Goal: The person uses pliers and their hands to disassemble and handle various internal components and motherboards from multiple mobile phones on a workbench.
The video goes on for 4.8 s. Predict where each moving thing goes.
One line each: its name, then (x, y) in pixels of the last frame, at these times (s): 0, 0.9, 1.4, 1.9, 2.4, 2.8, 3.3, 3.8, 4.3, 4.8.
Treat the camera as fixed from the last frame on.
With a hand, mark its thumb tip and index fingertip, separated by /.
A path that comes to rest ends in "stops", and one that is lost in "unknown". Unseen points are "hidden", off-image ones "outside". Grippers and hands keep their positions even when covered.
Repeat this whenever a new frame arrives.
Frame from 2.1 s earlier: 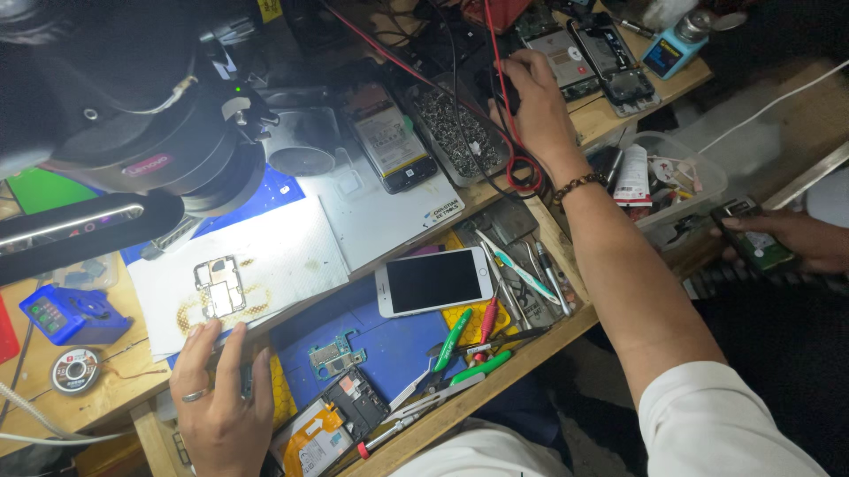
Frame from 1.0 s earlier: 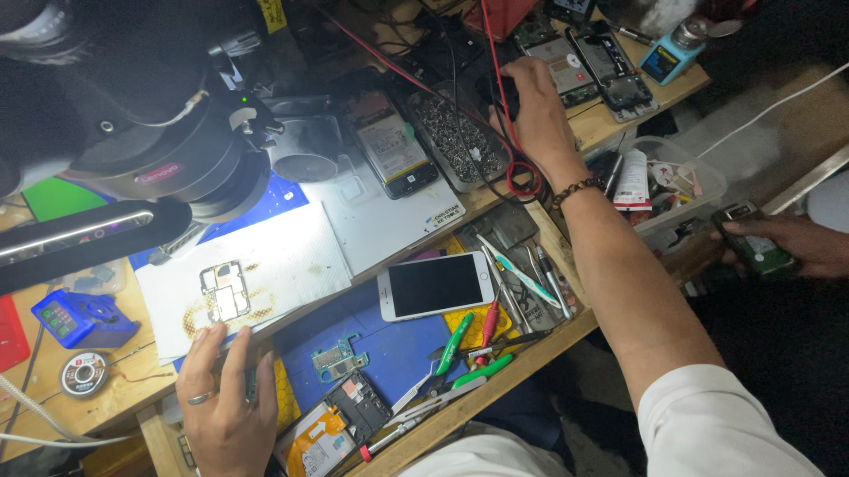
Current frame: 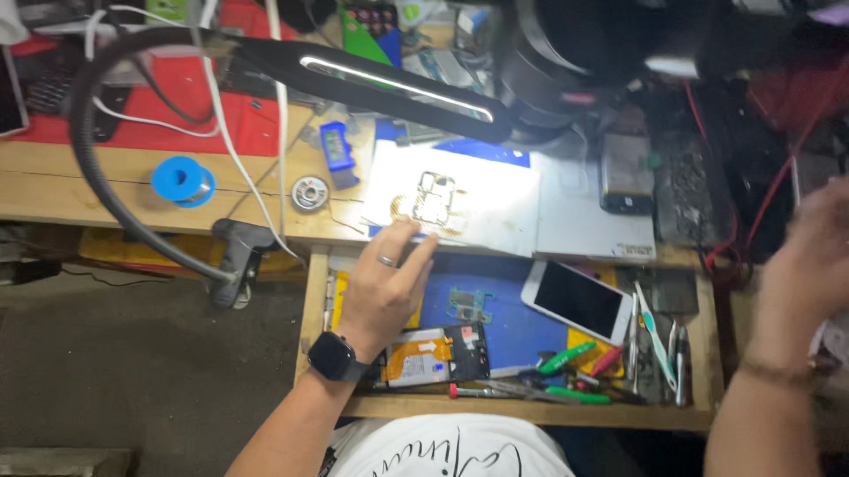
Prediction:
grey metal-shielded phone motherboard: (434, 199) (411, 231) (355, 294) (337, 292) (337, 292) (337, 292) (337, 292) (337, 292) (337, 292) hidden
small teal phone motherboard: (468, 305) (468, 305) (459, 308) (450, 311) (445, 309) (420, 268) (411, 253) (412, 253) (420, 240) (438, 207)
left hand: (425, 260)/(432, 237) (324, 282)/(321, 264) (340, 344)/(346, 321) (422, 322)/(420, 303) (432, 306)/(426, 295) (393, 271)/(394, 254) (378, 267)/(383, 243) (378, 260)/(390, 262) (393, 260)/(401, 239) (423, 230)/(423, 211)
right hand: (822, 204)/(812, 196) (429, 265)/(431, 220) (389, 320)/(388, 286) (452, 322)/(452, 293) (450, 303)/(447, 286) (444, 283)/(438, 255) (434, 255)/(427, 235) (429, 243)/(421, 233) (441, 234)/(431, 217) (445, 237)/(451, 212)

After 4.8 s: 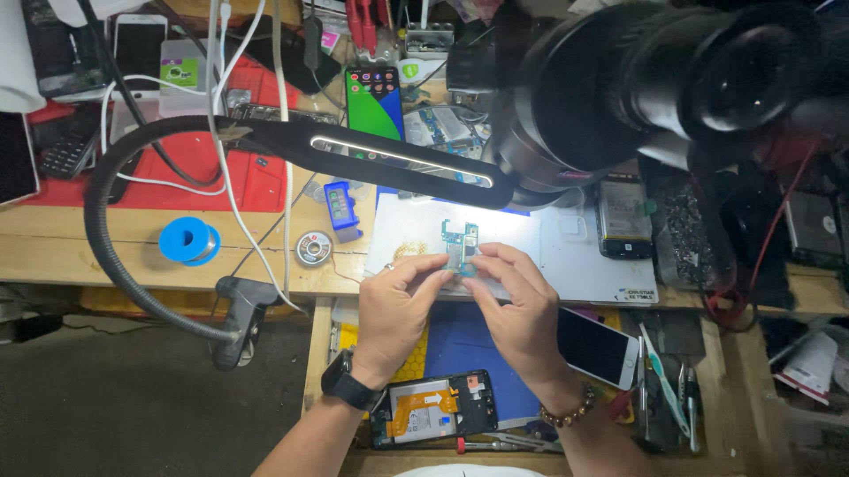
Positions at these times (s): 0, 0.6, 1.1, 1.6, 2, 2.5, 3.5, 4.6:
small teal phone motherboard: (459, 248) (484, 227) (499, 219) (507, 222) stops
left hand: (446, 275)/(446, 256) (469, 246)/(470, 238) (475, 244)/(476, 235) (477, 241)/(479, 236) (478, 238)/(480, 232) (481, 232)/(480, 229) (479, 228)/(479, 221) (487, 242)/(489, 226)
right hand: (467, 282)/(475, 259) (492, 251)/(494, 238) (497, 251)/(500, 235) (507, 246)/(504, 234) (511, 246)/(503, 233) (513, 246)/(505, 233) (511, 249)/(506, 230) (504, 251)/(508, 230)

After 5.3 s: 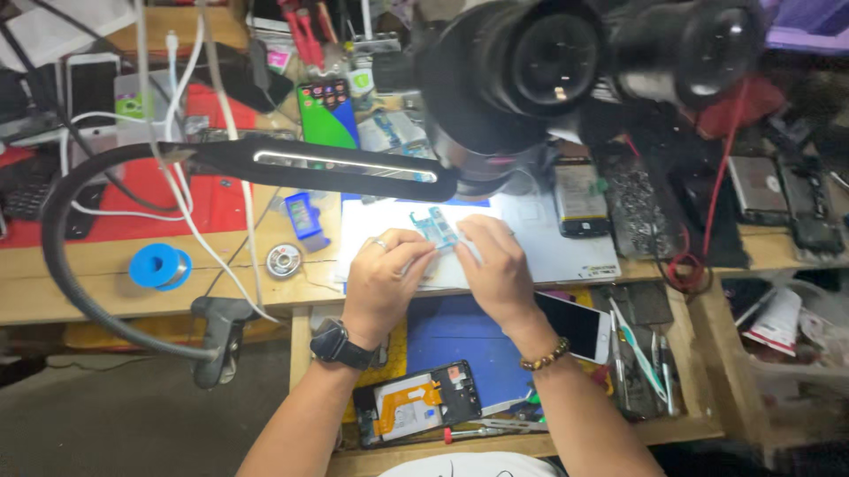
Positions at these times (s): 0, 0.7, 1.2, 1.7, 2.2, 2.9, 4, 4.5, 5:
small teal phone motherboard: (436, 231) (421, 259) (422, 262) (415, 254) (419, 261) (422, 261) (417, 255) stops
green-handled cutting pliers: (533, 404) (533, 404) (533, 404) (533, 404) (533, 404) (548, 396) (511, 339) (455, 289) (457, 260)
left hand: (431, 256)/(430, 248) (412, 292)/(408, 281) (424, 291)/(410, 268) (422, 284)/(409, 247) (422, 290)/(404, 240) (426, 293)/(405, 240) (513, 364)/(515, 350) (454, 328)/(442, 308) (423, 282)/(402, 234)
right hand: (458, 246)/(461, 226) (460, 266)/(447, 253) (457, 271)/(441, 254) (644, 296)/(647, 293) (559, 401)/(566, 385) (568, 392)/(548, 371) (537, 345)/(544, 327) (467, 330)/(470, 269) (470, 291)/(474, 249)

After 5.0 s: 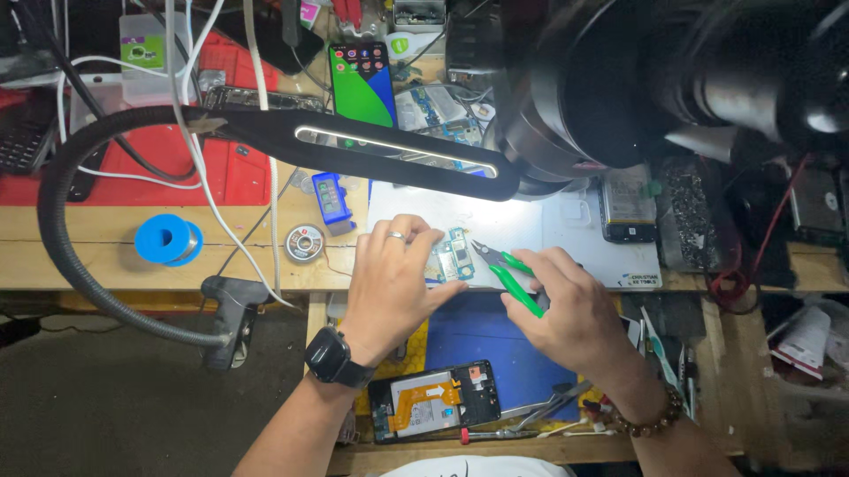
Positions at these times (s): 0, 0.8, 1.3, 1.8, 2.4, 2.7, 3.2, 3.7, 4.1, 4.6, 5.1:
small teal phone motherboard: (452, 256) (445, 227) (447, 230) (448, 232) (448, 231) (449, 231) (450, 231) (448, 228) (451, 233) (458, 243) (457, 246)
green-handled cutting pliers: (508, 274) (503, 257) (498, 257) (501, 260) (500, 260) (500, 260) (496, 257) (501, 252) (516, 249) (528, 257) (526, 259)
left hand: (457, 287)/(440, 234) (454, 252)/(441, 208) (458, 255)/(441, 214) (459, 258)/(442, 216) (460, 257)/(442, 216) (460, 257)/(443, 216) (461, 256)/(444, 216) (460, 259)/(444, 219) (462, 262)/(450, 220) (461, 273)/(454, 230) (460, 279)/(458, 232)
right hand: (508, 301)/(516, 256) (498, 278)/(512, 241) (489, 277)/(507, 239) (490, 275)/(508, 240) (490, 275)/(507, 240) (489, 274)/(505, 241) (484, 275)/(502, 243) (496, 266)/(505, 234) (512, 260)/(514, 237) (523, 272)/(520, 248) (528, 270)/(513, 257)

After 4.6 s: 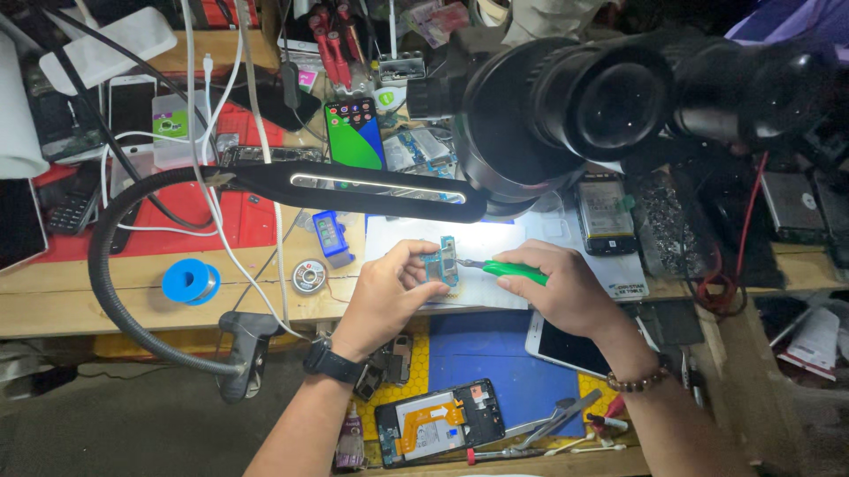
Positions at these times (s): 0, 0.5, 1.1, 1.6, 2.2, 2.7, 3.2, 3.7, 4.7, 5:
small teal phone motherboard: (442, 262) (440, 265) (441, 267) (441, 270) (437, 284) (436, 292) (438, 292) (431, 295) (424, 281) (425, 280)
green-handled cutting pliers: (501, 269) (501, 271) (498, 276) (496, 287) (508, 303) (486, 313) (486, 312) (478, 320) (466, 301) (465, 300)
left hand: (444, 290)/(435, 250) (443, 294)/(439, 251) (439, 293)/(440, 251) (444, 293)/(439, 255) (453, 312)/(429, 278) (452, 316)/(427, 283) (454, 319)/(427, 284) (422, 299)/(417, 279) (410, 286)/(403, 269) (410, 288)/(403, 268)
right hand: (500, 284)/(496, 262) (506, 281)/(492, 271) (515, 284)/(496, 280) (517, 287)/(490, 286) (505, 321)/(504, 295) (483, 330)/(491, 289) (483, 329)/(492, 290) (477, 338)/(486, 295) (469, 326)/(468, 279) (467, 323)/(465, 277)

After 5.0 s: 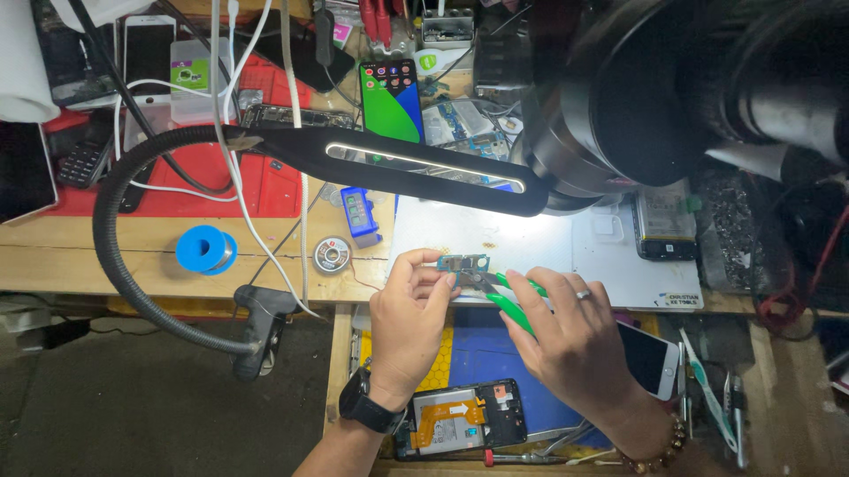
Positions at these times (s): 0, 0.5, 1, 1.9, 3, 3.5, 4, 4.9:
green-handled cutting pliers: (508, 298) (508, 299) (515, 325) (498, 354) (518, 295) (509, 294) (506, 293) (502, 293)
left hand: (449, 279)/(442, 257) (449, 276)/(440, 254) (451, 279)/(445, 263) (355, 372)/(351, 371) (452, 297)/(446, 254) stops
right hand: (507, 323)/(511, 275) (508, 324)/(512, 279) (507, 349)/(524, 301) (489, 377)/(502, 322) (513, 317)/(511, 271) (511, 314)/(507, 272) stops

